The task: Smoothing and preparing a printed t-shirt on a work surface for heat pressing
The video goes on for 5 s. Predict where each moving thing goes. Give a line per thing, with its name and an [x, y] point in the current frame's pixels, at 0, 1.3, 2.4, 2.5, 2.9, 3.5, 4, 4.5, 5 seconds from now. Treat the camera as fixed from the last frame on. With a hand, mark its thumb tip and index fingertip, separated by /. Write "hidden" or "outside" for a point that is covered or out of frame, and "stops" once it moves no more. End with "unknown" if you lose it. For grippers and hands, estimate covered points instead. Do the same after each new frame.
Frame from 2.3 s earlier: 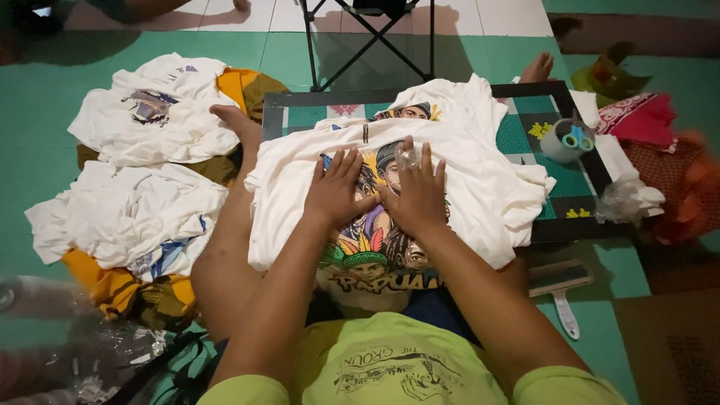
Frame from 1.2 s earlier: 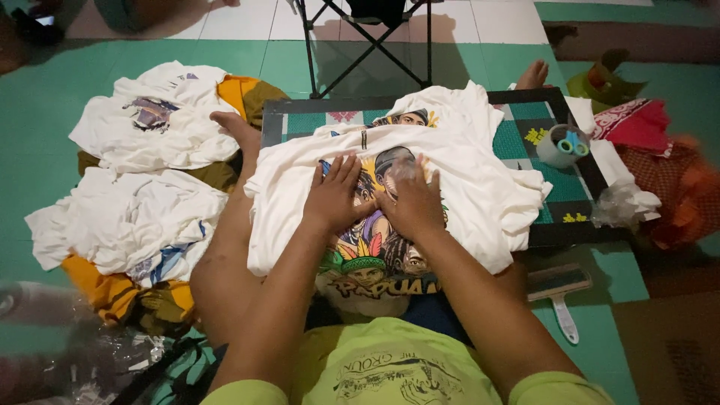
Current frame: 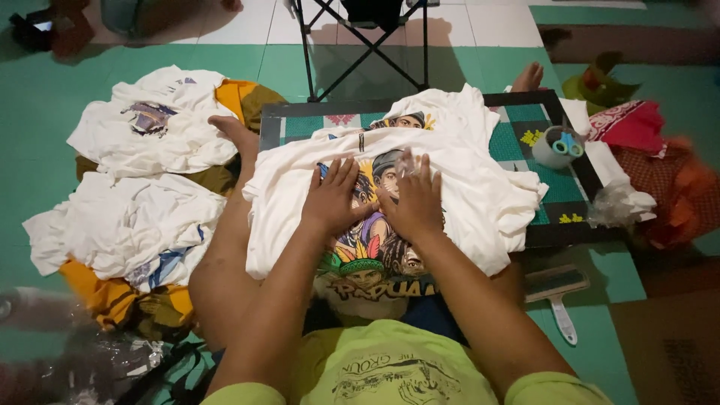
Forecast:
piece of clear sticky tape: [408, 166] [406, 174] [405, 180] [410, 170] [407, 175] [415, 172] [414, 174] [415, 175] [402, 179]
right hand: [377, 185]/[398, 161] [378, 195]/[399, 170] [373, 200]/[394, 175] [376, 193]/[402, 158] [376, 196]/[397, 165] [387, 196]/[409, 160] [388, 197]/[403, 165] [388, 197]/[404, 167] [371, 203]/[392, 174]

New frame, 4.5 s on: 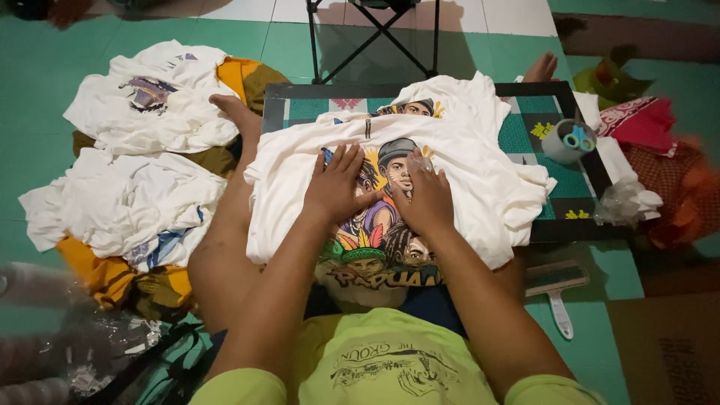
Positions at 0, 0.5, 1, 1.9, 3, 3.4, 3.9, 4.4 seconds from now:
piece of clear sticky tape: [421, 164] [407, 168] [421, 163] [430, 162] [429, 162] [424, 156] [443, 154] [440, 156]
right hand: [392, 186]/[409, 155] [375, 191]/[398, 162] [386, 184]/[413, 150] [391, 182]/[424, 151] [390, 189]/[417, 148] [390, 189]/[414, 151] [408, 180]/[434, 142] [407, 180]/[429, 146]

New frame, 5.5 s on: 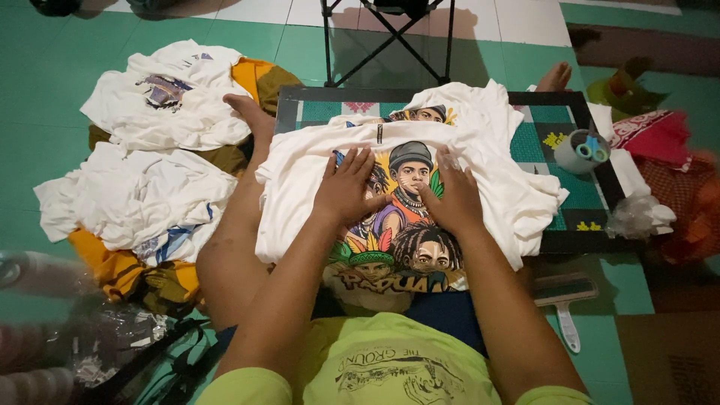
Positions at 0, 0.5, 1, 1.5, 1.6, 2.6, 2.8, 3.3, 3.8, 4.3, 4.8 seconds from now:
piece of clear sticky tape: [449, 162] [449, 161] [449, 160] [450, 161] [449, 159] [348, 185] [364, 169] [351, 179] [352, 179] [349, 186] [355, 177]
left hand: [392, 199]/[373, 157] [390, 200]/[373, 158] [392, 199]/[373, 157] [352, 200]/[332, 160] [349, 198]/[329, 160] [324, 185]/[330, 160] stops
right hand: [418, 185]/[438, 151] [418, 185]/[437, 152] [417, 185]/[437, 153] [418, 185]/[437, 152] [418, 185]/[437, 152] [321, 217]/[337, 180] [329, 204]/[350, 153] [320, 221]/[336, 166] [320, 216]/[337, 165] [320, 220]/[336, 185] [327, 209]/[344, 166]

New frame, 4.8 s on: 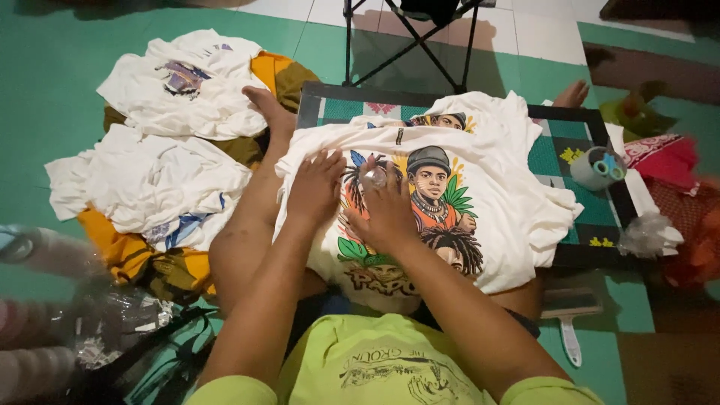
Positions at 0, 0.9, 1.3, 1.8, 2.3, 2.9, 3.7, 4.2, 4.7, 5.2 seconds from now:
piece of clear sticky tape: [375, 178] [376, 178] [375, 181] [377, 179] [376, 184] [377, 183] [397, 176] stops
left hand: [337, 182]/[345, 162] [338, 182]/[345, 162] [338, 181]/[345, 162] [337, 181]/[344, 162] [337, 181]/[345, 162] [339, 179]/[345, 161] [347, 181]/[343, 162] stops
right hand: [345, 208]/[363, 166] [345, 210]/[367, 172] [343, 213]/[366, 175] [347, 207]/[367, 172] [344, 212]/[367, 179] [345, 211]/[371, 178] [374, 212]/[386, 168] stops

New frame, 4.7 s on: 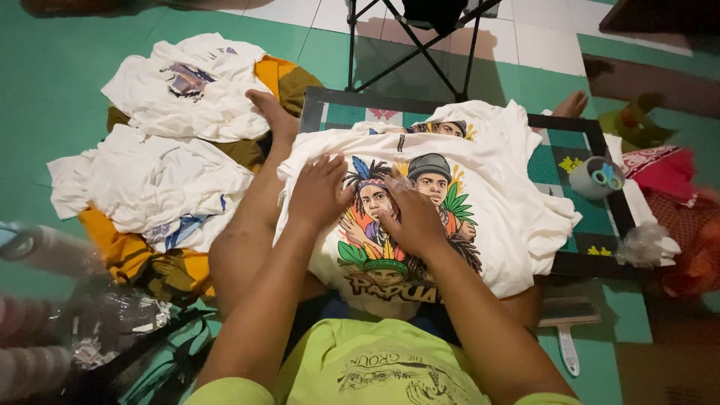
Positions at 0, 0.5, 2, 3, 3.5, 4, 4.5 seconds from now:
right hand: [378, 213]/[386, 179] [379, 214]/[386, 178] [366, 225]/[377, 190] [373, 216]/[390, 174] stops

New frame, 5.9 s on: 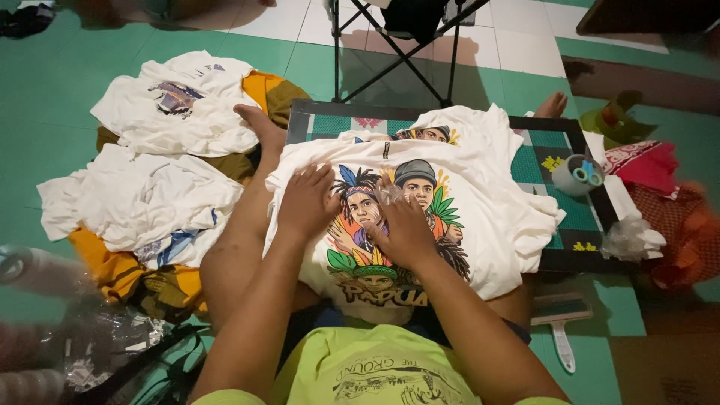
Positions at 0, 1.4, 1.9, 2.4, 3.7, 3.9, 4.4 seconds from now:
piece of clear sticky tape: [388, 194] [389, 194] [388, 194] [376, 209] [391, 204] [403, 192] [394, 201]
right hand: [364, 224]/[376, 186] [364, 223]/[376, 187] [363, 223]/[376, 187] [356, 240]/[362, 207] [357, 233]/[375, 203] [375, 218]/[393, 185] [366, 229]/[379, 193]

